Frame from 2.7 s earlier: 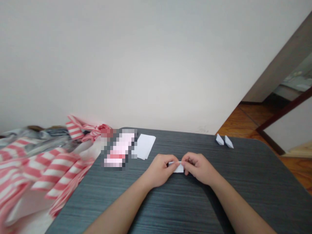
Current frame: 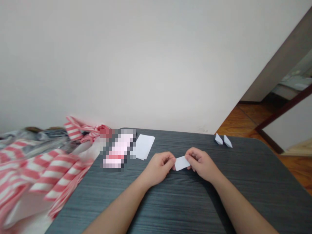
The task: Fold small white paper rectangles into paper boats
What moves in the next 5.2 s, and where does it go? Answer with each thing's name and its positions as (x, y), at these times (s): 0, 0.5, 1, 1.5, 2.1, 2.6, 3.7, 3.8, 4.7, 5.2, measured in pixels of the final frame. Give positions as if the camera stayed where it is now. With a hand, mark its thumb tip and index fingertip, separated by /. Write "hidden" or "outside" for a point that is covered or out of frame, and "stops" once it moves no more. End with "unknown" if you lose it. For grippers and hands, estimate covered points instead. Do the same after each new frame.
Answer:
white folded paper: (182, 163) (179, 164) (177, 164) (179, 157) (177, 159) (177, 159) (177, 161) (177, 160) (178, 164) (178, 164)
left hand: (176, 160)/(175, 169) (177, 160)/(175, 168) (176, 158)/(177, 163) (176, 157)/(176, 151) (176, 156)/(177, 157) (176, 156)/(178, 155) (177, 158)/(175, 152) (177, 159)/(177, 153) (178, 160)/(179, 163) (177, 160)/(179, 162)
right hand: (186, 157)/(186, 160) (183, 159)/(182, 161) (183, 162)/(185, 168) (186, 157)/(183, 157) (182, 165)/(179, 161) (182, 165)/(179, 161) (182, 163)/(182, 167) (183, 161)/(182, 166) (181, 163)/(181, 161) (182, 162)/(181, 166)

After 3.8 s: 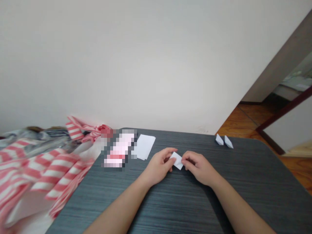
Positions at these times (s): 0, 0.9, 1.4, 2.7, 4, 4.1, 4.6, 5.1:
left hand: (177, 159)/(177, 153) (178, 160)/(179, 163) stops

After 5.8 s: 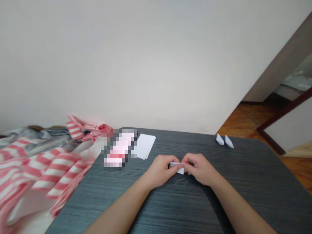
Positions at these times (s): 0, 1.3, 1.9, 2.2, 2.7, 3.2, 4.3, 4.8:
white folded paper: (178, 168) (179, 164) (179, 164) (179, 163) (180, 163) (180, 163) (178, 157) (178, 159)
left hand: (181, 166)/(180, 170) (179, 165)/(177, 174) (179, 165)/(177, 174) (179, 164)/(176, 173) (179, 164)/(176, 174) (180, 165)/(176, 174) (175, 154)/(178, 163) (179, 160)/(180, 166)
right hand: (182, 165)/(183, 170) (184, 162)/(185, 166) (184, 162)/(186, 168) (185, 161)/(186, 168) (184, 162)/(186, 168) (183, 164)/(185, 170) (185, 161)/(179, 158) (184, 162)/(184, 161)

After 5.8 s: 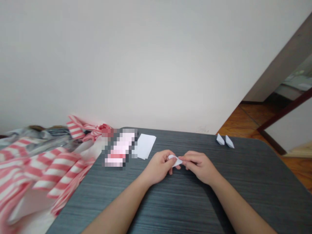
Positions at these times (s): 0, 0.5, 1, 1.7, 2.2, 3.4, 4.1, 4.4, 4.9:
left hand: (178, 159)/(177, 162) (179, 158)/(178, 163) (178, 159)/(178, 162) (179, 162)/(178, 163) (177, 163)/(178, 163) (178, 164)/(179, 164) (179, 161)/(180, 167) (179, 160)/(179, 165) (179, 162)/(180, 168)
right hand: (183, 162)/(176, 160) (182, 162)/(177, 164) (185, 160)/(184, 168) (185, 159)/(186, 168) (185, 160)/(186, 169) (184, 161)/(184, 167) stops

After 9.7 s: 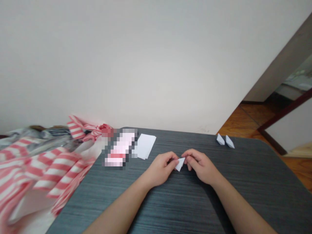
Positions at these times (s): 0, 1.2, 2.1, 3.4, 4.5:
left hand: (178, 160)/(178, 166) (180, 167)/(177, 174) (179, 167)/(177, 178) (179, 160)/(178, 170) (179, 160)/(175, 171)
right hand: (187, 158)/(182, 161) (183, 161)/(184, 166) (182, 162)/(181, 166) (184, 161)/(184, 169) (183, 163)/(185, 167)

